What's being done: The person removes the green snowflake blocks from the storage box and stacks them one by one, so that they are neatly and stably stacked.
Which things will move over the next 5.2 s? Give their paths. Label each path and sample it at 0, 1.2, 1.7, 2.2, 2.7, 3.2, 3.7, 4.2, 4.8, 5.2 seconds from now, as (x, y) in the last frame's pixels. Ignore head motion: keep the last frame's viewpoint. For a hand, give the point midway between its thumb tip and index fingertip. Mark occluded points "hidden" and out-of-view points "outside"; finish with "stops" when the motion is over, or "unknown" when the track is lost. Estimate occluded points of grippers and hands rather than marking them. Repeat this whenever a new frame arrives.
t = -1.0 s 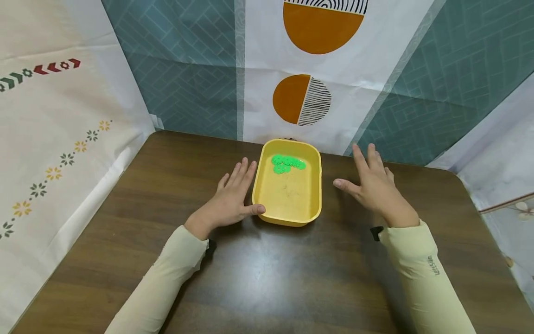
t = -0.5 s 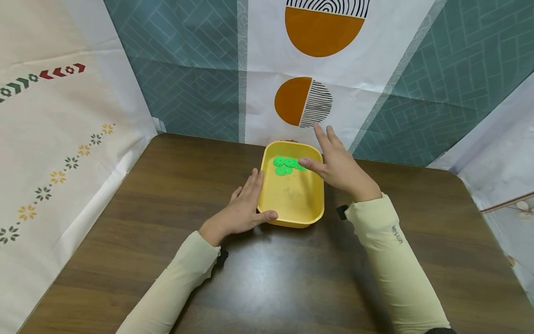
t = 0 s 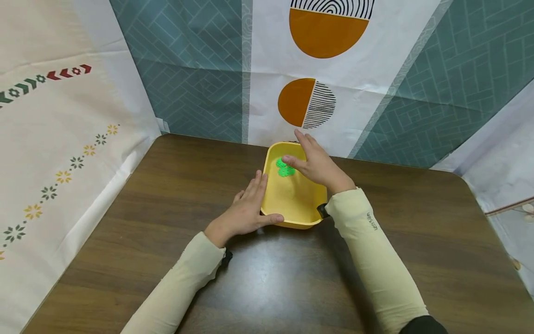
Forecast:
green snowflake block: (283, 172) (283, 172) (283, 172) (283, 174) (280, 176) (275, 168) (272, 164) (273, 167) stops
right hand: (287, 143) (283, 159) (284, 172) (282, 174) (281, 177) (274, 168) stops

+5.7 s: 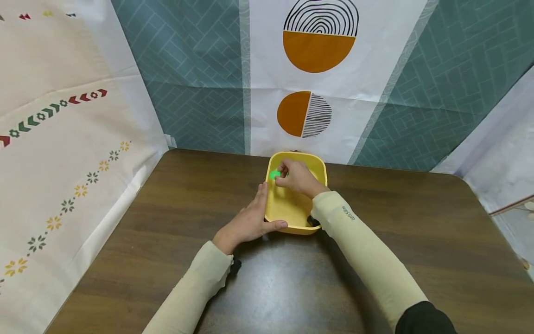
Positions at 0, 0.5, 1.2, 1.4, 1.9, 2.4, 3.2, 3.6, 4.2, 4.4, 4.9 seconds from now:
green snowflake block: (274, 174) (285, 156) (323, 170) (324, 171) (327, 171) (326, 172) (328, 170) (341, 171) (356, 177) stops
right hand: (275, 177) (287, 159) (324, 172) (326, 174) (327, 174) (327, 174) (330, 173) (343, 175) (356, 180) stops

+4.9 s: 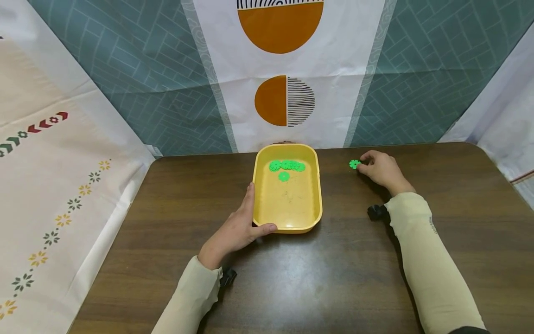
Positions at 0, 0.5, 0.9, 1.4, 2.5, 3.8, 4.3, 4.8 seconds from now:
green snowflake block: (284, 177) (284, 177) (284, 177) (284, 177) (284, 177) (279, 180) (277, 183) (278, 189)
right hand: (357, 163) (353, 156) (332, 147) (299, 144) (277, 164) (278, 181) (278, 181) (279, 185)

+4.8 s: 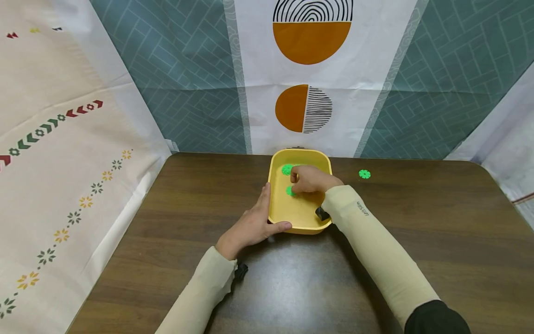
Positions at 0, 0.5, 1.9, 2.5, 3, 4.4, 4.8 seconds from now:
green snowflake block: (290, 191) (292, 186) (287, 169) (284, 167) (271, 169) (268, 173) (268, 173)
right hand: (291, 188) (292, 188) (288, 169) (284, 167) (272, 168) (271, 175) (271, 176)

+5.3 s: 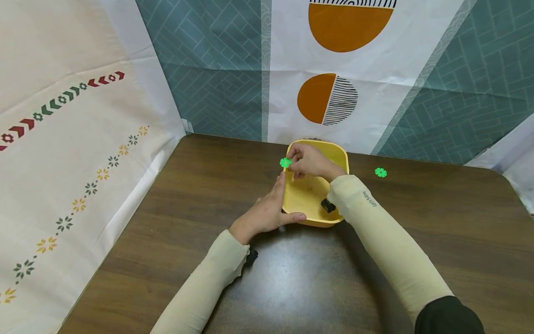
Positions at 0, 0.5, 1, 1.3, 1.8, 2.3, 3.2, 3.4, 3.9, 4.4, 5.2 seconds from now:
green snowflake block: (285, 162) (300, 149) (337, 148) (353, 156) (352, 159) (378, 164) (382, 171) stops
right hand: (286, 164) (301, 151) (339, 149) (354, 158) (354, 161) (379, 165) (384, 172) stops

